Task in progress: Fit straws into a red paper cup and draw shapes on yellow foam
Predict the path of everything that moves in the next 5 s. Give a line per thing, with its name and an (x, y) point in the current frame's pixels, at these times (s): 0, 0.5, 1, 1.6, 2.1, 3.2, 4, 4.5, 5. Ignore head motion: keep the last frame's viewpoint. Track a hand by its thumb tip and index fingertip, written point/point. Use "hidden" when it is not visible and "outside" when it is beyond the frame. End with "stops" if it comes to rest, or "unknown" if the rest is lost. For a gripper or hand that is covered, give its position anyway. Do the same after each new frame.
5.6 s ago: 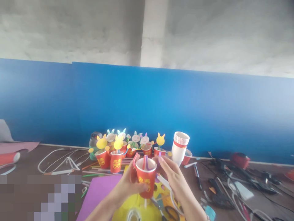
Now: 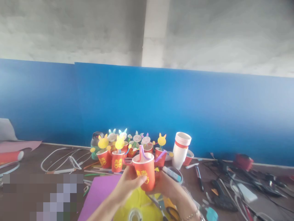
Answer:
red paper cup with straws: (145, 171) (144, 171) (148, 173) (146, 180) (141, 165) (82, 191) stops
clear tape roll: (135, 216) (135, 216) (135, 216) (135, 216) (135, 216) hidden (151, 184) (151, 186) (149, 187)
left hand: (148, 175)/(149, 162) (148, 175)/(149, 159) (133, 161)/(139, 158) (138, 164)/(143, 167) (143, 166)/(142, 153) outside/(141, 200) outside outside/(137, 203) outside/(145, 210)

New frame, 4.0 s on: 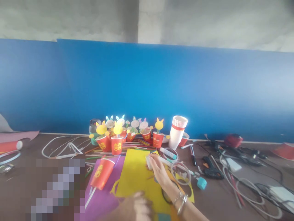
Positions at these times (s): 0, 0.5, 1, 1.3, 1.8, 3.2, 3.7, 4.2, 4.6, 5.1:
clear tape roll: (149, 162) (149, 163) (148, 165) (148, 165) (148, 165) (135, 187) (134, 185) (134, 184) (134, 185) (135, 187)
white marker with purple end: (164, 161) (164, 161) (164, 161) (164, 161) (164, 161) hidden hidden hidden hidden (147, 159)
yellow foam sheet: (138, 176) (140, 174) (138, 172) (140, 172) (137, 169) stops
left hand: (150, 213)/(156, 215) (132, 194)/(137, 178) (141, 209)/(144, 183) (131, 181)/(128, 168) (138, 187)/(140, 172) (135, 200)/(134, 168) (132, 194)/(134, 170) (132, 194)/(135, 170) (134, 194)/(135, 179) (115, 192)/(130, 171)
right hand: (150, 157)/(147, 158) (147, 159)/(146, 159) (147, 161)/(145, 161) (146, 161)/(145, 161) (149, 158)/(146, 160) (153, 161)/(150, 160) (165, 159)/(164, 166) (159, 159)/(158, 161) unknown

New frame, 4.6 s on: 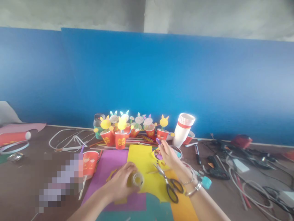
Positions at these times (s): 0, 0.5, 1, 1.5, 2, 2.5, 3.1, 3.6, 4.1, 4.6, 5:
white marker with purple end: hidden (152, 156) (154, 156) (156, 156) (155, 172) (153, 179) (152, 157) (154, 166) (154, 168) stops
left hand: (137, 188)/(139, 174) (119, 185)/(133, 166) (137, 194)/(138, 178) (135, 188)/(139, 177) (137, 190)/(128, 187) (136, 193)/(135, 178) (136, 190)/(138, 179) (139, 190)/(141, 178) (137, 189)/(139, 179) stops

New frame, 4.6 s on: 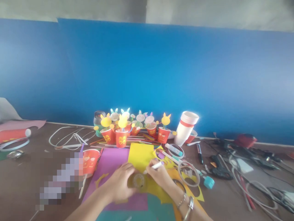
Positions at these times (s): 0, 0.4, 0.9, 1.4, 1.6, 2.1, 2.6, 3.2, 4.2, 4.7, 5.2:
white marker with purple end: (155, 166) (155, 167) (158, 172) (160, 186) (160, 189) (157, 208) (155, 206) (160, 202) (143, 182) stops
left hand: (138, 188)/(140, 178) (137, 188)/(140, 178) (138, 189)/(141, 177) (138, 188)/(139, 179) (141, 190)/(139, 179) (142, 189)/(139, 178) (141, 189)/(139, 178) (139, 186)/(139, 178) (137, 187)/(138, 184) (126, 173)/(128, 175) (141, 167)/(140, 164)
right hand: (148, 169)/(150, 171) (148, 170)/(151, 172) (150, 173)/(153, 176) (152, 185)/(155, 189) (151, 187)/(154, 192) (149, 200)/(151, 203) (147, 200)/(150, 203) (151, 198)/(154, 200) (147, 188)/(136, 174) (145, 186)/(137, 173) (143, 186)/(137, 173)

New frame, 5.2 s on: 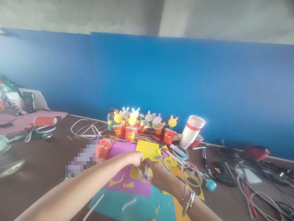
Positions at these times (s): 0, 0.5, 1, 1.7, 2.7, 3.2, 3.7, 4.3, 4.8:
white marker with purple end: (147, 172) (146, 171) (158, 204) (143, 195) (148, 199) (165, 194) (152, 169) (151, 167) (152, 170)
left hand: (147, 162)/(145, 159) (146, 171)/(144, 168) (149, 170)/(146, 166) (148, 182)/(142, 172) (152, 182)/(143, 172) (151, 180)/(144, 171) (147, 168)/(146, 163) (142, 194)/(147, 177) (146, 184)/(148, 175)
right hand: (148, 177)/(143, 166) (150, 177)/(143, 168) (151, 190)/(146, 187) (146, 189)/(141, 195) (150, 191)/(145, 196) (159, 185)/(155, 184) (149, 177)/(145, 168) (150, 176)/(145, 168) (155, 176)/(146, 170)

